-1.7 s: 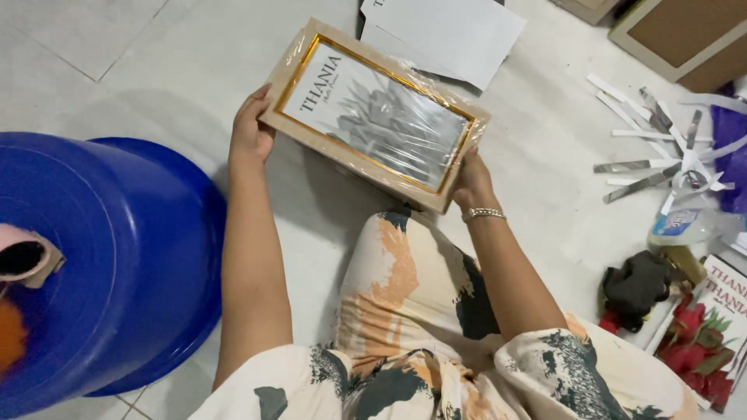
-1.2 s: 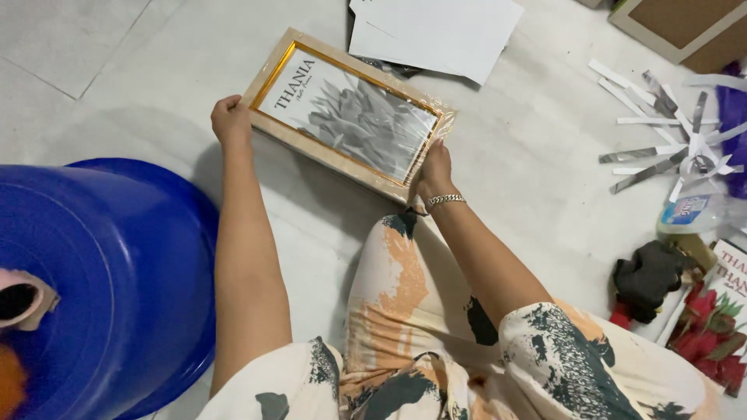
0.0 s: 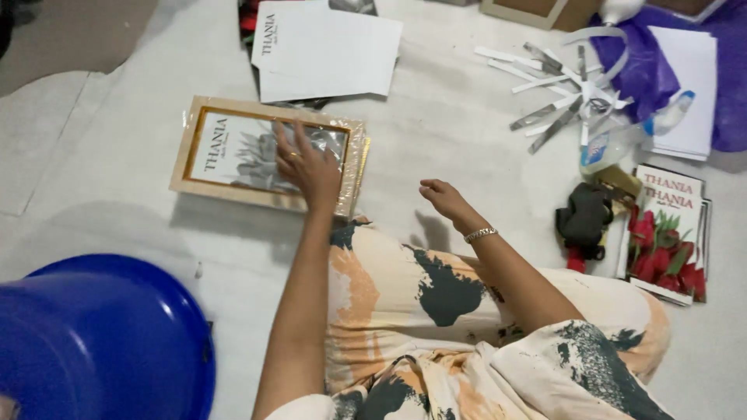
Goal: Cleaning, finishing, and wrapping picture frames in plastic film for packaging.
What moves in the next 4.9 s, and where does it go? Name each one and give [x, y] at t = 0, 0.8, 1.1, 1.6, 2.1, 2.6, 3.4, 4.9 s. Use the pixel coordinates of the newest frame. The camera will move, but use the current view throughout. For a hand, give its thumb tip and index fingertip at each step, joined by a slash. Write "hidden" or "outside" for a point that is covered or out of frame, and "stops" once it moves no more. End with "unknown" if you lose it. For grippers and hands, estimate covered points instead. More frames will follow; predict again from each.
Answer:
black picture frame with red tulip insert: outside outside outside outside outside outside [523, 120] [517, 161]
left hand: [326, 147]/[296, 116] [424, 155]/[424, 150] [422, 139]/[420, 138] [423, 136]/[417, 132] [422, 137]/[417, 132] [417, 152]/[415, 149] [449, 182]/[436, 177] [405, 162]/[395, 149]
right hand: [419, 187]/[423, 184] [487, 30]/[483, 29] outside outside outside outside [524, 165]/[512, 170] [578, 188]/[580, 172]

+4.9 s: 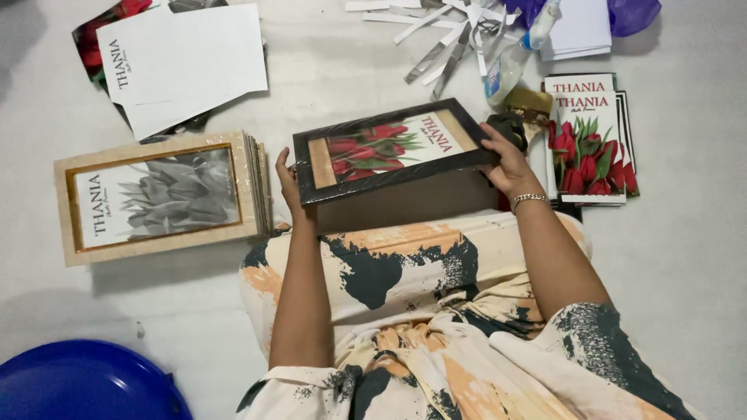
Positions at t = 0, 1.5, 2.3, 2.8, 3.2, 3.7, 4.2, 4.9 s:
wide paintbrush: [531, 113] [531, 113] [549, 117] [572, 113] [461, 161] [425, 126] [402, 111] [341, 166]
left hand: [298, 164]/[283, 152] [331, 191]/[313, 188] [332, 185]/[316, 176] [327, 173]/[312, 166] [324, 176]/[311, 165] [326, 175]/[314, 163] [327, 175]/[314, 162] [315, 167]/[309, 162]
right hand: [483, 143]/[483, 122] [467, 173]/[471, 163] [552, 138]/[565, 139] [578, 103]/[592, 106] [463, 151]/[467, 151] [437, 106]/[441, 104] [416, 99]/[421, 97] [350, 158]/[353, 158]

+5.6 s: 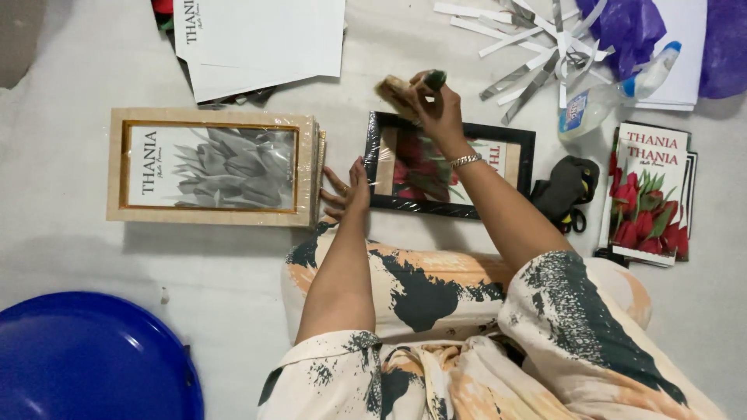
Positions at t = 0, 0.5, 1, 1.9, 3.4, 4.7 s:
wide paintbrush: [407, 96] [448, 135] [540, 162] [531, 173] [404, 170] [432, 80]
right hand: [406, 86]/[410, 88] [449, 128]/[454, 122] [539, 150]/[556, 147] [524, 169]/[530, 157] [397, 156]/[407, 157] [425, 86]/[434, 73]

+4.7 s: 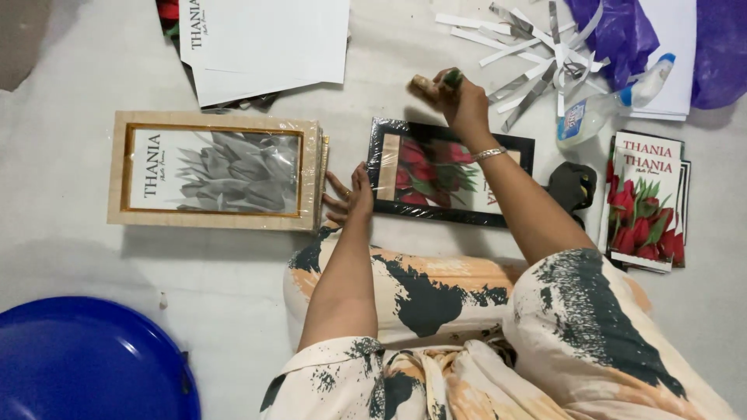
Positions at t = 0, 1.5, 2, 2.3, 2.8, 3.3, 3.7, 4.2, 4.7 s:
wide paintbrush: [433, 90] [503, 170] [516, 191] [550, 122] [563, 127] [517, 186] [501, 131] [497, 102] [430, 145]
right hand: [426, 95]/[435, 83] [504, 157]/[510, 154] [511, 175]/[516, 175] [551, 114]/[561, 107] [575, 129]/[583, 119] [519, 168]/[520, 167] [505, 119]/[512, 112] [497, 101]/[507, 95] [433, 129]/[441, 126]

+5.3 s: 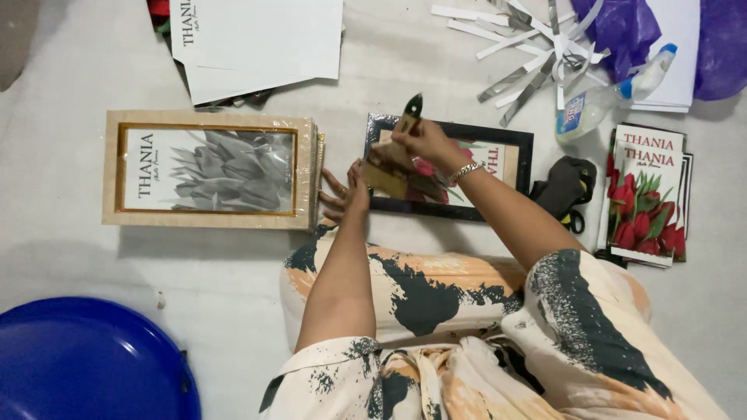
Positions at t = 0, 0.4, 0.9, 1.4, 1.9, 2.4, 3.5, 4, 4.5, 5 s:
black picture frame with red tulip insert: [448, 168] [447, 169] [441, 173] [435, 173] [430, 170] [429, 172] [436, 172] stops
wide paintbrush: [394, 155] [397, 145] [482, 103] [597, 156] [615, 160] [613, 161] [599, 176] stops
clear spray bottle with blue nozzle: [602, 102] [602, 102] [602, 102] [602, 102] [602, 102] [602, 102] [593, 110] [548, 202] [489, 214] [581, 117]
left hand: [356, 166]/[351, 162] [356, 167]/[351, 163] [355, 168]/[349, 167] [350, 169]/[344, 166] stops
right hand: [387, 141]/[400, 144] [391, 129]/[400, 126] [472, 104]/[478, 93] [565, 170]/[573, 159] [640, 159]/[639, 163] [625, 184]/[620, 186] [586, 82]/[614, 80] [518, 167]/[523, 175] [450, 188]/[457, 191] [585, 84]/[617, 75]

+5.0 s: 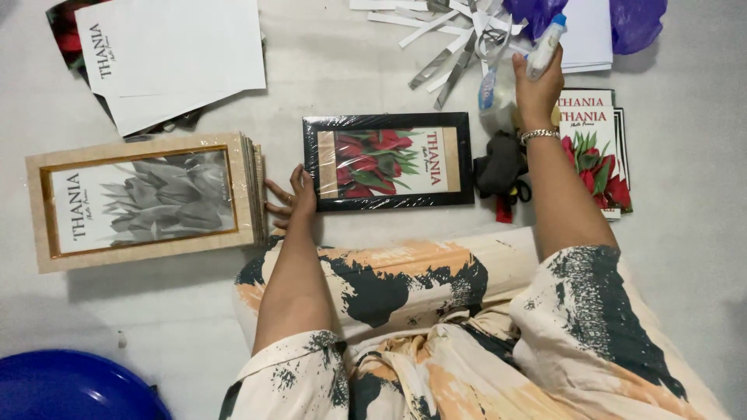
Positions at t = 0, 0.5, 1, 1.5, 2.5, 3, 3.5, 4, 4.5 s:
dark wiping cloth: [500, 165] [496, 165] [365, 178] [374, 168] [373, 193] [391, 185] [361, 164] [389, 148] [368, 135]
right hand: [514, 53]/[541, 41] [485, 175]/[504, 144] [376, 177]/[364, 157] [390, 181]/[377, 155] [389, 203]/[378, 188] [395, 192]/[399, 169] [378, 175]/[363, 150] [397, 154]/[398, 134] [381, 156]/[366, 131]

